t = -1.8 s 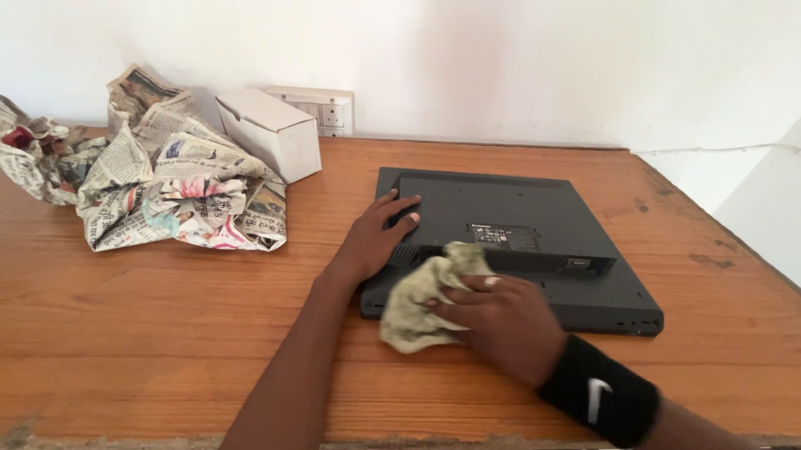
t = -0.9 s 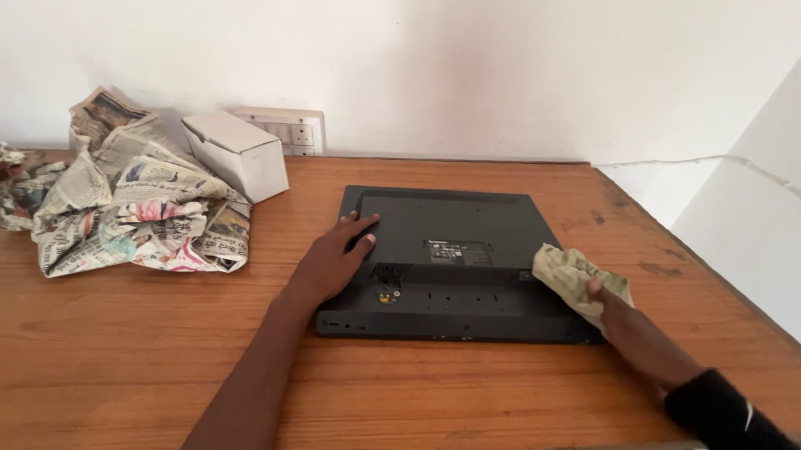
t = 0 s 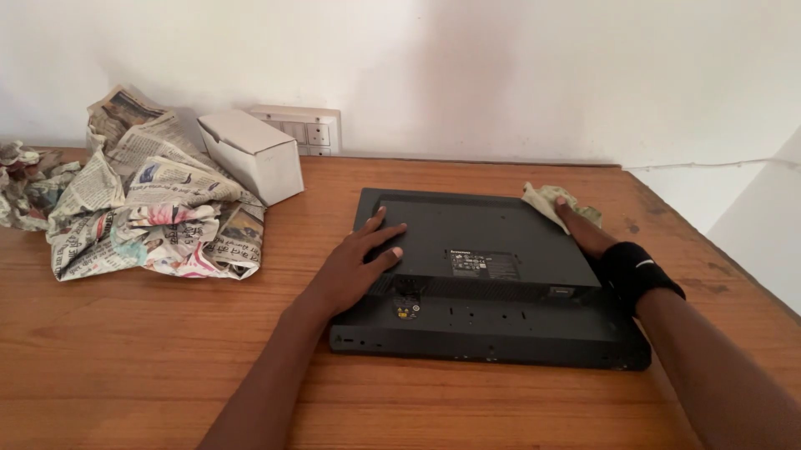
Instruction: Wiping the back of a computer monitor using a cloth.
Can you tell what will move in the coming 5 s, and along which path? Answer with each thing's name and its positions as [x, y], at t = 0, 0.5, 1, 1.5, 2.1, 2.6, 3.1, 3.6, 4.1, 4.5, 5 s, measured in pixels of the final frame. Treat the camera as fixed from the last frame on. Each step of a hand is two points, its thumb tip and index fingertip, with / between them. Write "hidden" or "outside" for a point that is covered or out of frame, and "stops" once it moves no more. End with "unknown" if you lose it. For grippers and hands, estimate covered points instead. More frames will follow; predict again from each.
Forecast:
pale green checked cloth: [554, 206] [621, 306] [620, 325] [556, 214] [370, 193] [469, 187] [496, 191] [367, 193] [358, 191] [326, 261] [504, 325]
left hand: [399, 253]/[403, 227] [398, 254]/[402, 227] [395, 253]/[398, 228] [387, 237]/[382, 209] [387, 240]/[339, 186] [386, 238]/[353, 187] [389, 233]/[354, 192] [384, 234]/[351, 186] [311, 210]/[305, 175] [313, 212]/[309, 186] [372, 240]/[358, 220]
right hand: [561, 200]/[557, 202] [636, 351]/[629, 320] [620, 333]/[623, 327] [547, 199]/[557, 206] [360, 214]/[359, 208] [472, 197]/[471, 187] [510, 196]/[502, 181] [371, 184]/[374, 183] [342, 221]/[348, 224] [324, 303]/[320, 309] [521, 385]/[493, 336]

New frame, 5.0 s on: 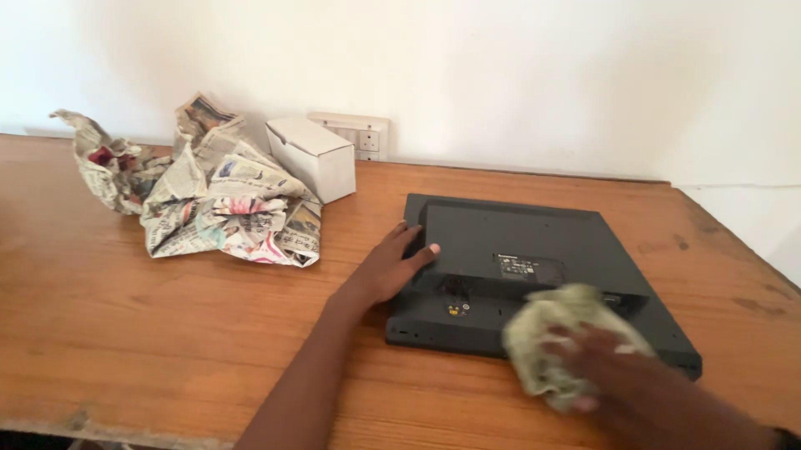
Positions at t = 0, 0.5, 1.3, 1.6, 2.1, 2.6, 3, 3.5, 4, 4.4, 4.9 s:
pale green checked cloth: [566, 340] [594, 339] [458, 327] [637, 333] [421, 291] [516, 296] [560, 306] [439, 263] [573, 286] [462, 263] [444, 260]
left hand: [433, 248]/[417, 228] [431, 249]/[414, 219] [432, 248]/[417, 218] [432, 247]/[416, 219] [428, 247]/[412, 219] [423, 237]/[413, 215] [424, 240]/[415, 217] [406, 224]/[413, 217] [416, 230]/[413, 216] [414, 226]/[413, 216] [412, 223]/[415, 218]
right hand: [583, 403]/[554, 350] [607, 376]/[597, 317] [481, 346]/[463, 319] [656, 345]/[657, 330] [442, 306]/[426, 284] [547, 316]/[531, 292] [586, 328]/[565, 296] [441, 280]/[426, 236] [576, 302]/[567, 256] [451, 284]/[458, 231] [447, 280]/[438, 233]

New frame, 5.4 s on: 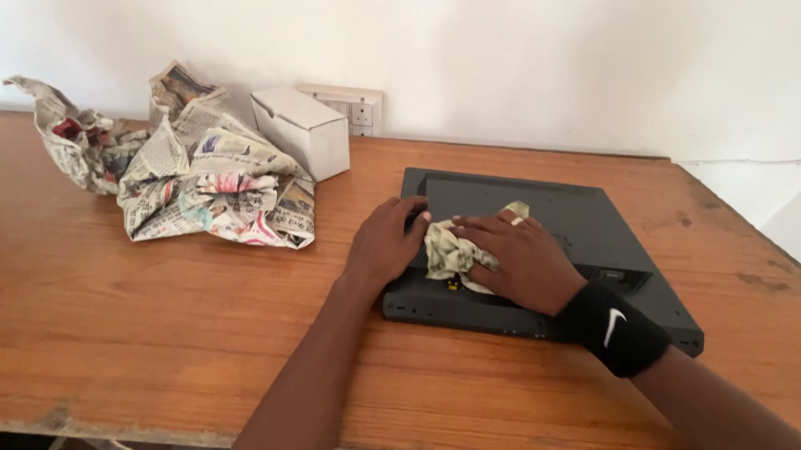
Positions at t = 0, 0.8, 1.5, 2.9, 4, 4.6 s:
pale green checked cloth: [458, 250] [622, 285] [631, 259] [635, 268] [448, 188] [460, 193]
left hand: [427, 213]/[421, 201] [472, 240]/[468, 230] [463, 227]/[456, 203] [428, 207]/[416, 197] [425, 200]/[412, 195] [421, 200]/[409, 195]
right hand: [472, 269]/[458, 230] [616, 298]/[631, 245] [621, 279]/[626, 244] [633, 278]/[645, 275] [432, 200]/[434, 183] [446, 197]/[451, 177]

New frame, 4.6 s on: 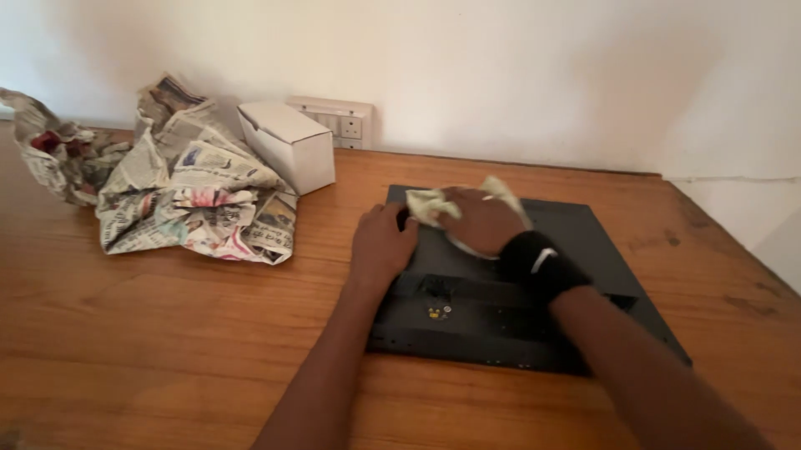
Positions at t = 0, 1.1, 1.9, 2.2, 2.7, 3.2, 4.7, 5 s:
pale green checked cloth: [453, 211] [551, 209] [442, 213] [420, 252] [437, 214] [428, 195] [609, 278] [516, 253]
left hand: [411, 219]/[400, 212] [415, 219]/[408, 208] [378, 200]/[361, 180] [383, 193]/[370, 184] [374, 190]/[368, 195] [378, 190]/[370, 193] [431, 227]/[411, 204] [428, 227]/[416, 205]
right hand: [438, 216]/[444, 194] [528, 207]/[542, 198] [403, 248]/[399, 228] [396, 296]/[390, 269] [397, 221]/[402, 204] [403, 195]/[418, 169] [596, 289]/[591, 249] [471, 267]/[467, 229]

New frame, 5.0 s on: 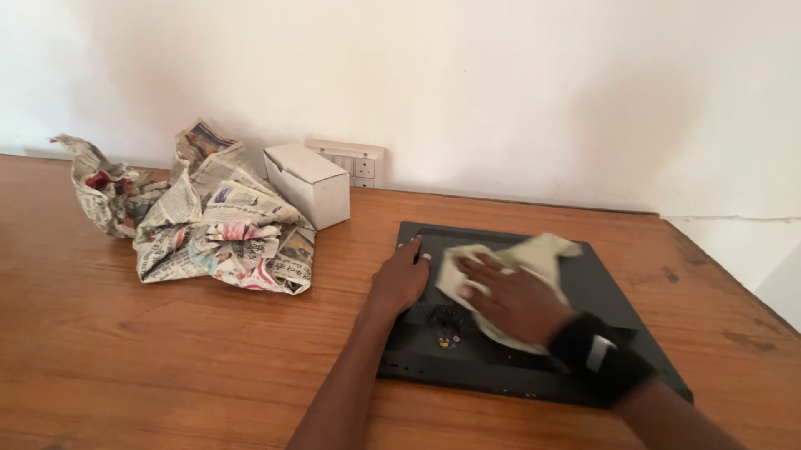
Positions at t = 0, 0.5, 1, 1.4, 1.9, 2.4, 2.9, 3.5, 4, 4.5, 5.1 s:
pale green checked cloth: [507, 281] [467, 240] [534, 241] [590, 268] [630, 327] [519, 353] [540, 349] [636, 364] [635, 367] [626, 368] [661, 373]
left hand: [426, 257]/[415, 237] [435, 246]/[398, 221] [435, 262]/[414, 233] [439, 265]/[420, 236] stops
right hand: [465, 295]/[462, 259] [409, 253]/[409, 228] [522, 246]/[519, 235] [575, 255]/[580, 239] [618, 325]/[618, 286] [470, 379]/[477, 319] [522, 391]/[508, 332] [594, 390]/[595, 329] [588, 389]/[594, 351] [597, 395]/[598, 347] [645, 382]/[656, 340]

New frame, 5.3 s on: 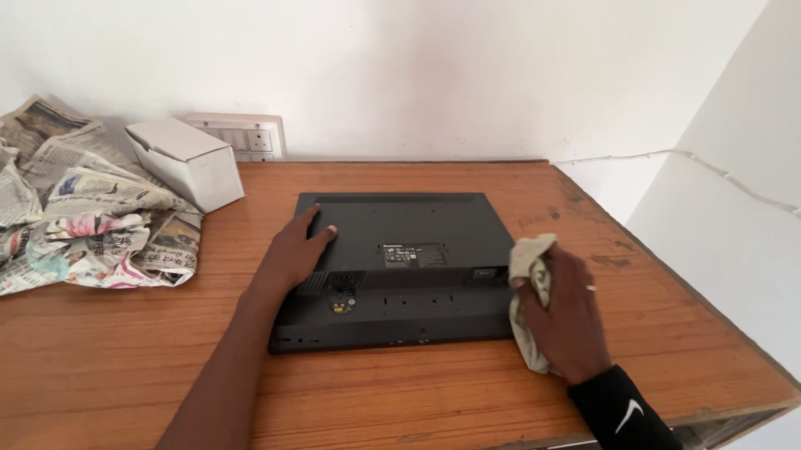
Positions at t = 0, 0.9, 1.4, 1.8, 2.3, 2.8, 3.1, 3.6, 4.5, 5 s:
pale green checked cloth: [531, 294] [555, 285] [496, 287] [424, 265] [391, 255] [390, 251] [391, 256] [392, 254] [437, 240] [471, 232]
left hand: [332, 229]/[314, 206] [335, 229]/[317, 205] [332, 226]/[312, 202] [333, 224]/[312, 199] [332, 224]/[311, 200] [332, 225]/[313, 201] [331, 224]/[312, 200] [332, 224]/[314, 199] [331, 221]/[313, 198] [305, 210]/[302, 202]
right hand: [527, 282]/[551, 244] [558, 252]/[566, 252] [471, 312]/[477, 270] [402, 311]/[410, 286] [368, 287]/[371, 273] [364, 288]/[374, 276] [358, 290]/[380, 282] [361, 301]/[355, 275] [410, 249]/[406, 219] [448, 230]/[457, 199]

